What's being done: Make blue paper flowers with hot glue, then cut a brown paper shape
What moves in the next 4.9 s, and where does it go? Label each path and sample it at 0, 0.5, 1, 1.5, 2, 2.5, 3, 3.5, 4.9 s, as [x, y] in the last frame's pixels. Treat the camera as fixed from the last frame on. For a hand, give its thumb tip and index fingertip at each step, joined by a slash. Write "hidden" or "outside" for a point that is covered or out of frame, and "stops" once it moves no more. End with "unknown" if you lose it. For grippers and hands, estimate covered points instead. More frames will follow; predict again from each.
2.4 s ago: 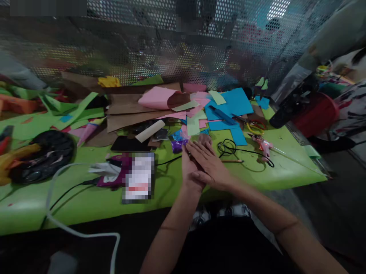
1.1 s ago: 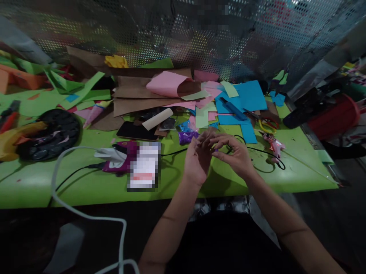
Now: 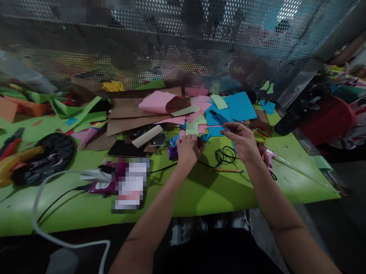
blue paper swirl on a brown cone: [202, 139] [203, 135] [201, 136] [205, 135] [206, 137] [206, 138] [207, 138] [209, 140] [213, 146]
left hand: [202, 144]/[198, 141] [208, 142]/[200, 131] [208, 141]/[204, 136] [209, 143]/[205, 139] [212, 146]/[204, 137] [212, 146]/[204, 137] [214, 147]/[206, 139] [216, 150]/[213, 142] [217, 155]/[212, 146]
right hand: [224, 132]/[226, 125] [227, 129]/[227, 127] [226, 131]/[227, 127] [227, 129]/[227, 128] [226, 130]/[227, 124] [230, 128]/[232, 129] [230, 129]/[232, 125] [236, 126]/[232, 127] [231, 129]/[232, 128]

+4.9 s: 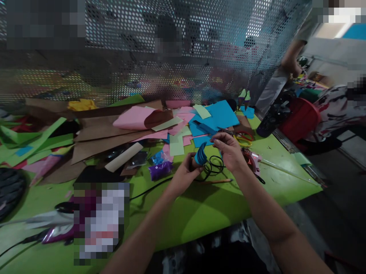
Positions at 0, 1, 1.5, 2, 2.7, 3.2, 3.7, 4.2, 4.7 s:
left hand: [205, 168]/[199, 158] [208, 171]/[202, 160] [209, 170]/[201, 161] [208, 170]/[202, 161] [209, 175]/[209, 161] [209, 177]/[210, 163] [210, 176]/[210, 162] [209, 171]/[204, 160] [208, 170]/[204, 160]
right hand: [213, 141]/[215, 138] [209, 144]/[212, 141] [209, 144]/[211, 141] [208, 145]/[210, 142] [212, 142]/[211, 137] [212, 148]/[211, 143] [211, 147]/[211, 144] [208, 145]/[211, 142] [207, 146]/[208, 144]

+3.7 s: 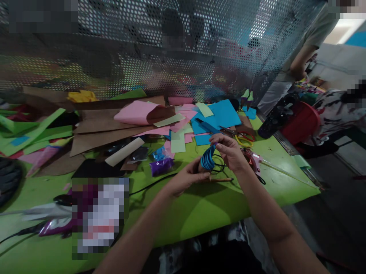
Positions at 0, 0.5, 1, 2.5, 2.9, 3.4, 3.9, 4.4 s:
blue paper swirl on a brown cone: [207, 161] [205, 158] [205, 157] [205, 158] [206, 158] [206, 158] [202, 154] [200, 149]
tiny purple ball: hidden [213, 142] [211, 142] [212, 142] [212, 142] [213, 141] [207, 137] hidden
left hand: [212, 175]/[212, 161] [210, 169]/[206, 158] [210, 168]/[205, 158] [210, 169]/[206, 159] [212, 170]/[207, 160] [213, 170]/[209, 161] [210, 165]/[206, 156] [200, 163]/[198, 161]
right hand: [215, 145]/[214, 142] [212, 143]/[214, 140] [211, 144]/[212, 142] [212, 141]/[212, 137] [211, 143]/[211, 139] [212, 142]/[212, 138] [214, 140]/[212, 136] [193, 161]/[196, 154]

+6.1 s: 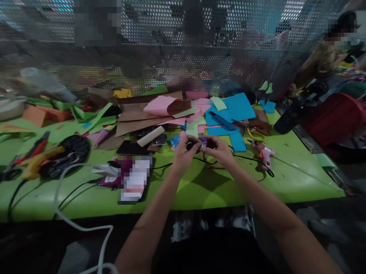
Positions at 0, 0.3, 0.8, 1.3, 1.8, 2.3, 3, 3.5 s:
small purple plastic packet: [203, 143] [204, 142] [206, 144] [205, 143] [204, 147] [204, 146] [204, 147] [175, 140]
left hand: [200, 143]/[197, 143] [202, 142]/[197, 142] [202, 144]/[201, 140] [201, 144]/[203, 141] [204, 144]/[204, 143] [204, 145]/[204, 144] [206, 145]/[205, 145] [178, 139]/[175, 136]
right hand: [199, 149]/[200, 140] [199, 148]/[203, 140] [200, 147]/[203, 146] [202, 144]/[205, 143] [203, 143]/[207, 144] [204, 142]/[208, 144] [206, 143]/[210, 143] [206, 143]/[211, 140]

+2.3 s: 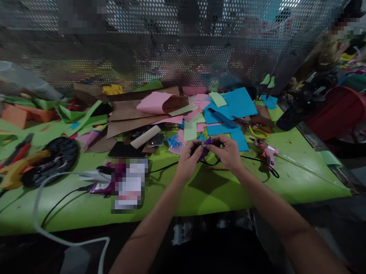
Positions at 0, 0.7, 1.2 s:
small purple plastic packet: [205, 148] [205, 149] [172, 140]
left hand: [205, 146]/[204, 145] [207, 146]/[205, 146] [176, 140]/[173, 136]

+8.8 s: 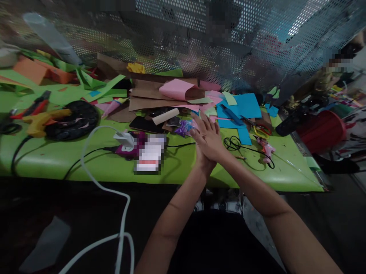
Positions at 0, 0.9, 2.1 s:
right hand: [189, 129]/[191, 112] [220, 124]/[220, 124] [226, 128]/[225, 129]

